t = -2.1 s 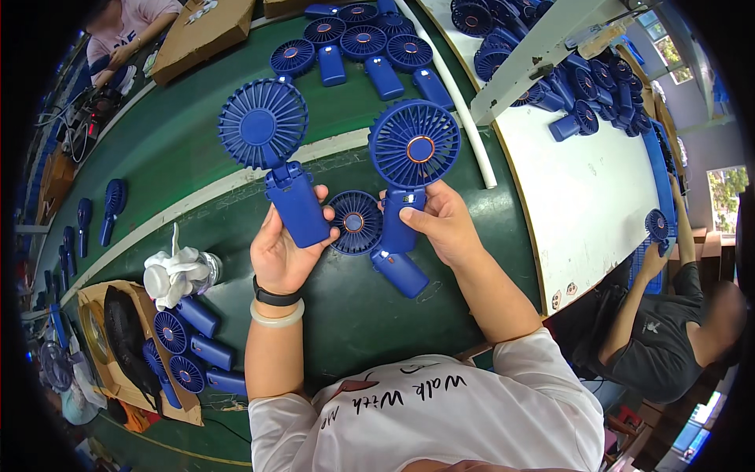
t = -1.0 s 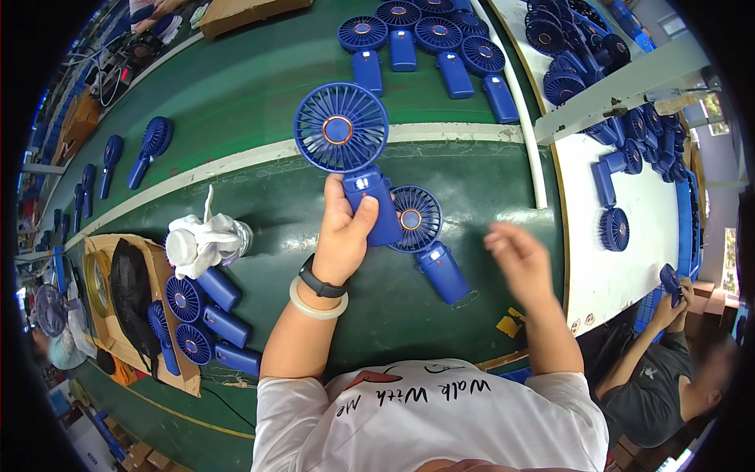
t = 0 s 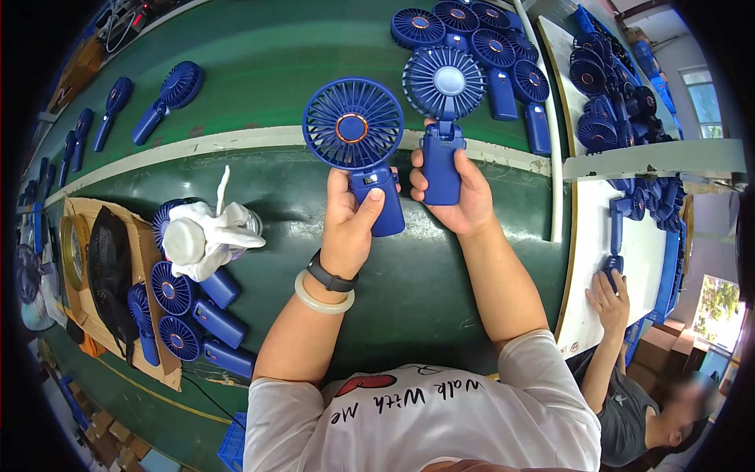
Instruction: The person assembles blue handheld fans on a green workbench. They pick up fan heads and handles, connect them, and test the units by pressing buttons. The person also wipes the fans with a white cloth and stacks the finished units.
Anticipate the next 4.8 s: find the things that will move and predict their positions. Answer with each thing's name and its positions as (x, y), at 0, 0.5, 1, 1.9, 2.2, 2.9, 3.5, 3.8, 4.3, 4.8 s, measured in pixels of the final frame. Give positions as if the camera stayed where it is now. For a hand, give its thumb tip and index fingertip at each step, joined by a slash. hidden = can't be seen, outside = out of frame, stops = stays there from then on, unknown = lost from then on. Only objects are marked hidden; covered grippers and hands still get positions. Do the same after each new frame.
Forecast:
blue handheld fan: (361, 153) (376, 143) (386, 145) (371, 149) (374, 154) (345, 157) (351, 157) (358, 160) (343, 150) (318, 152)
blue handheld fan: (444, 118) (453, 119) (455, 119) (444, 126) (450, 124) (472, 127) (448, 136) (439, 136) (372, 119) (357, 130)
blue handheld fan: (418, 32) (418, 32) (418, 32) (418, 32) (418, 32) (418, 32) (418, 32) (418, 32) (425, 40) (428, 95)
left hand: (382, 187)/(367, 155) (383, 190)/(369, 157) (385, 203)/(365, 162) (400, 224)/(388, 185) (396, 246)/(386, 208) (393, 227)/(368, 187) (396, 237)/(364, 155) (398, 238)/(367, 155) (391, 222)/(361, 157) (372, 224)/(339, 151)
right hand: (464, 149)/(430, 124) (489, 144)/(433, 125) (492, 144)/(428, 129) (428, 167)/(430, 133) (430, 166)/(435, 131) (434, 170)/(447, 130) (414, 191)/(426, 141) (414, 181)/(413, 144) (415, 88)/(436, 62) (446, 173)/(426, 119)

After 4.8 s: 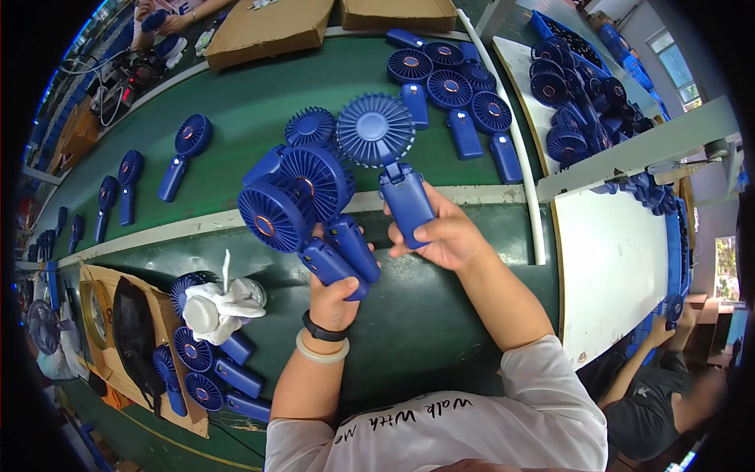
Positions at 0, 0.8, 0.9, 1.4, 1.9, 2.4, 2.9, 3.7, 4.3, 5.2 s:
blue handheld fan: (297, 236) (309, 233) (308, 233) (304, 243) (305, 243) (420, 257) (589, 262) (590, 251) stops
blue handheld fan: (330, 206) (338, 208) (336, 208) (345, 233) (346, 234) (409, 193) (584, 241) (577, 207) stops
blue handheld fan: (387, 163) (408, 167) (407, 167) (383, 192) (384, 194) (406, 178) (360, 295) (336, 294) (334, 292) (316, 296)
left hand: (360, 280)/(326, 219) (341, 287)/(339, 223) (341, 287)/(340, 223) (331, 299)/(362, 239) (333, 302)/(363, 239) (435, 313)/(425, 261) (365, 333)/(376, 283) (346, 323)/(356, 289) (355, 324)/(337, 286) (334, 324)/(335, 286)
right hand: (416, 227)/(394, 180) (439, 201)/(402, 177) (434, 206)/(401, 177) (397, 243)/(375, 201) (399, 245)/(384, 196) (411, 298)/(420, 235) (603, 252)/(585, 242) (395, 318)/(384, 305) (369, 319)/(370, 308) (361, 328)/(337, 303)

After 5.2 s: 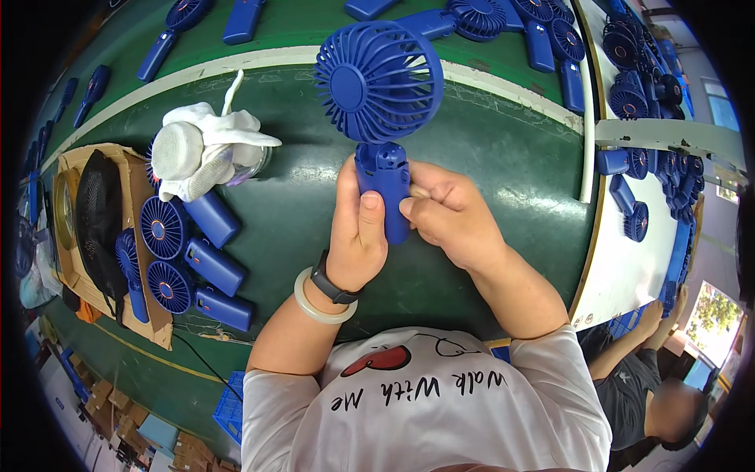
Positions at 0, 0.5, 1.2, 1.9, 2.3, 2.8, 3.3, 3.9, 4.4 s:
blue handheld fan: (380, 124) (371, 119) (322, 121) (365, 121) (384, 128) (394, 134) (404, 139) (174, 177) (179, 251)
blue handheld fan: (458, 20) (458, 20) (486, 130) (490, 228) stops
blue handheld fan: outside outside outside outside outside (489, 120) (472, 165) stops
blue handheld fan: (537, 24) (537, 24) (537, 24) (525, 1) (535, 23) (542, 124) (529, 150) (532, 162) (532, 162)
clear bottle wrapped in white cloth: (211, 149) (211, 149) (211, 149) (211, 149) (211, 149) (211, 149) (211, 149) (248, 131) (308, 206)
left hand: (369, 195)/(375, 149) (357, 187)/(373, 150) (335, 175)/(356, 132) (366, 182)/(361, 136) (364, 189)/(382, 145) (367, 205)/(376, 145) (385, 219)/(375, 150) (172, 275)/(204, 190) (240, 257)/(204, 207)
right hand: (403, 208)/(374, 169) (411, 185)/(383, 160) (462, 152)/(432, 127) (475, 12)/(511, 15) (515, 11)/(525, 25) (518, 184)/(535, 153) (516, 194)/(540, 134) (227, 173)/(224, 80) (342, 200)/(299, 162)

